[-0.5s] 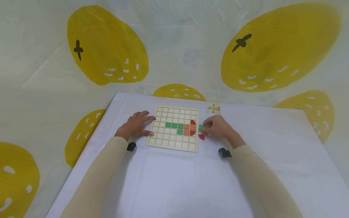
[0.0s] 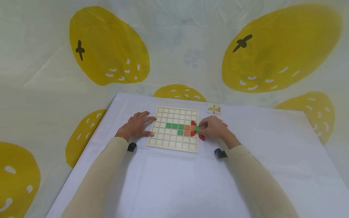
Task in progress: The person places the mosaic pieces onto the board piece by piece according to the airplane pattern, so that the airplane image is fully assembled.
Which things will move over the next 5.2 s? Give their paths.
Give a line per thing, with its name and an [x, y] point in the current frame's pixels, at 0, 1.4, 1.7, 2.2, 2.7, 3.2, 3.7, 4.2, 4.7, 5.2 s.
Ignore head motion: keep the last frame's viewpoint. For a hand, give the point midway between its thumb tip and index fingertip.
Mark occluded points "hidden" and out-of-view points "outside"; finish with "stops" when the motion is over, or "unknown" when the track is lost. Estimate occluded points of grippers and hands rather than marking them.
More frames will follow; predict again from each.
green square tile: [197, 128] [184, 131] [181, 130] [176, 131] stops
right hand: [201, 131] [188, 133] [184, 134] [180, 134] [178, 133] [178, 133] [177, 132] [180, 130] [208, 122] [212, 125]

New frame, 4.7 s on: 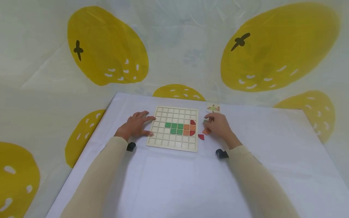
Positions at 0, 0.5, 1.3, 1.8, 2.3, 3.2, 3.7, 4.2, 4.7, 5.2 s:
green square tile: [206, 122] [206, 122] [205, 124] [204, 125] [198, 126] [185, 130] [176, 131] [172, 132] [169, 132] [168, 131]
right hand: [207, 122] [212, 124] [210, 126] [209, 127] [203, 129] [189, 133] [180, 133] [177, 134] [175, 135] [173, 134]

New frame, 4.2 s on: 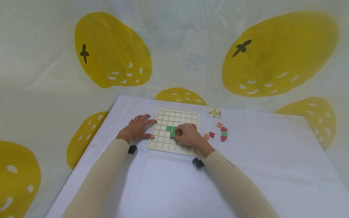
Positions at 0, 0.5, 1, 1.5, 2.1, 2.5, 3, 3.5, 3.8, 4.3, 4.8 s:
right hand: [178, 137] [176, 138] [174, 137] [173, 136] [172, 135] [183, 132] [218, 130] [232, 136] [230, 135] stops

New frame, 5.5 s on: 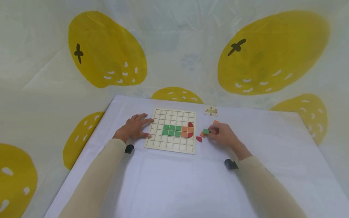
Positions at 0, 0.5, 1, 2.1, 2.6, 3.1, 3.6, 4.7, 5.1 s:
green square tile: [206, 131] [195, 133] [186, 133] [175, 134] [168, 134] [165, 133] [162, 132] [160, 132] [159, 131]
right hand: [211, 134] [199, 134] [190, 135] [177, 135] [172, 135] [169, 134] [166, 134] stops

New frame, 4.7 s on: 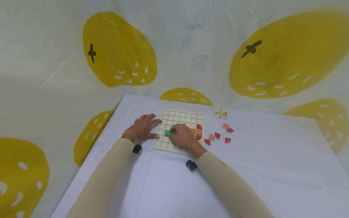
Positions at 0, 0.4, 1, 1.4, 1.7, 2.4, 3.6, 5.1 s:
red quarter-circle tile: [218, 136] [218, 136] [218, 136] [218, 136] [218, 136] [218, 136] [215, 135] [182, 131]
right hand: [172, 134] [172, 134] [171, 134] [176, 133] [193, 133] [231, 136] [221, 137] [188, 133]

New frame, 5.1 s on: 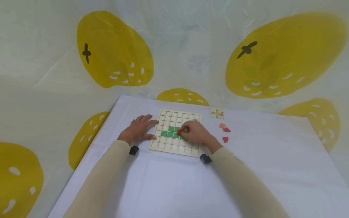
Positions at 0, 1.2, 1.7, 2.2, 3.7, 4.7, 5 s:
red quarter-circle tile: [179, 131] [167, 130] stops
right hand: [185, 134] [172, 132] [170, 129] [170, 129] [233, 130] [207, 144] [209, 142]

